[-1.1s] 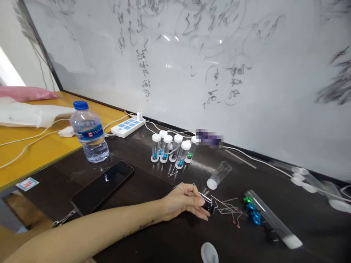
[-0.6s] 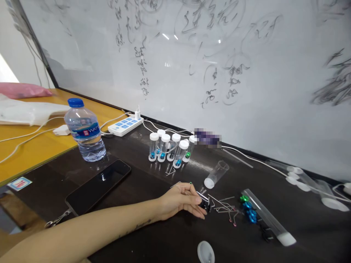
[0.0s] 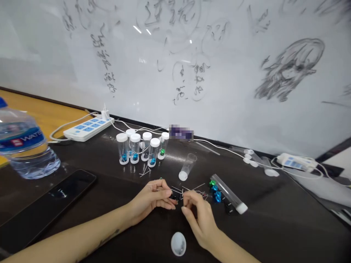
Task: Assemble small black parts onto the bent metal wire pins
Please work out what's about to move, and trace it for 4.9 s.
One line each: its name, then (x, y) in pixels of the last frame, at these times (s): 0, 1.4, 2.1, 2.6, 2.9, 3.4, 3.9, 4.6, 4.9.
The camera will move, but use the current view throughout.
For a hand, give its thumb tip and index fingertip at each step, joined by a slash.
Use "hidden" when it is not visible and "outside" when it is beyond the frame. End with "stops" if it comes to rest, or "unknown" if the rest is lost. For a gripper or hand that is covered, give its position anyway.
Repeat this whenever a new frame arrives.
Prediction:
right hand: (186, 205)/(182, 197) (178, 202)/(180, 211) (178, 204)/(179, 204) (177, 205)/(180, 207) (177, 205)/(179, 203) (176, 205)/(178, 201) (178, 203)/(179, 202) (178, 203)/(179, 203) (181, 200)/(181, 211)

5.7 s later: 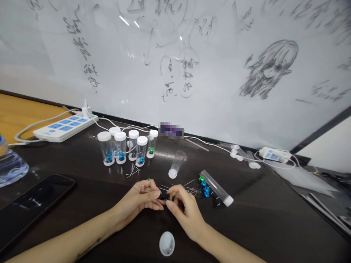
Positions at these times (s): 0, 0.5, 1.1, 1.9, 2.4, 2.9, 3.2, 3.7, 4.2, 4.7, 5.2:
right hand: (167, 201)/(167, 198) (168, 202)/(167, 199) (167, 202)/(166, 198) (166, 201)/(171, 210) (166, 201)/(172, 210) (168, 200)/(172, 213) (168, 200)/(168, 203) (167, 201)/(168, 203) (166, 203)/(168, 201) (167, 203)/(167, 197) (168, 200)/(169, 204)

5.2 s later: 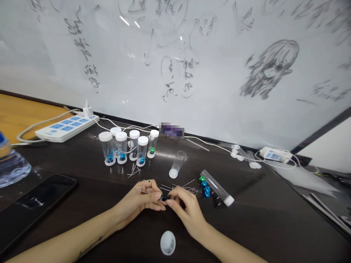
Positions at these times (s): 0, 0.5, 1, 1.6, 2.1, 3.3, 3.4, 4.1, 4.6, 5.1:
right hand: (168, 200)/(169, 203) (169, 200)/(168, 195) (168, 201)/(169, 201) (168, 203)/(168, 200) (171, 197)/(171, 208) (167, 202)/(168, 196) (167, 202)/(168, 197) (167, 202)/(169, 208) (167, 202)/(168, 205) (166, 203)/(168, 202)

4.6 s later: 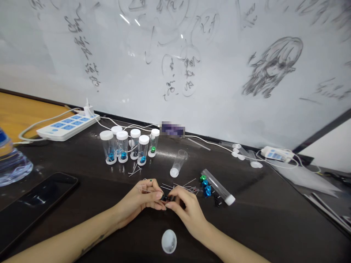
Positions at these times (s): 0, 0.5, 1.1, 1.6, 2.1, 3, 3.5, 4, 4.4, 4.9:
right hand: (168, 201)/(169, 204) (167, 202)/(169, 201) (167, 201)/(170, 205) (167, 202)/(168, 199) (167, 201)/(171, 206) (168, 200)/(172, 209) (167, 202)/(172, 211) (167, 202)/(168, 196) (169, 198)/(172, 209) (169, 200)/(173, 212)

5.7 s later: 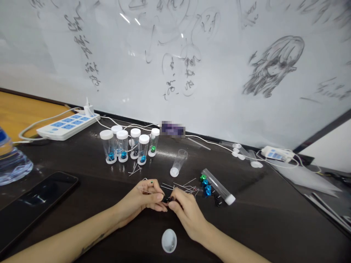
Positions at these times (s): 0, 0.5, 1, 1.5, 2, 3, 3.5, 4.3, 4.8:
right hand: (170, 200)/(173, 209) (171, 198)/(172, 209) (168, 202)/(170, 200) (170, 198)/(169, 198) (169, 200)/(168, 195) (170, 200)/(169, 197) (169, 201)/(169, 198) stops

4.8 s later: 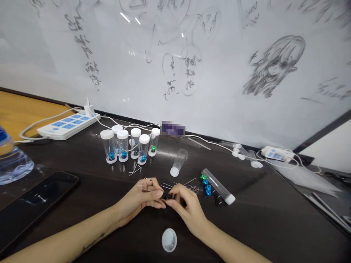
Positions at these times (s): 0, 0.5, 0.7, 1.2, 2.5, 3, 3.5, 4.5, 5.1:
right hand: (168, 200)/(169, 200) (169, 201)/(169, 198) (169, 200)/(171, 203) (168, 200)/(170, 201) (168, 201)/(172, 207) (167, 201)/(172, 207) (167, 201)/(169, 199) (169, 202)/(171, 210) (170, 198)/(174, 211)

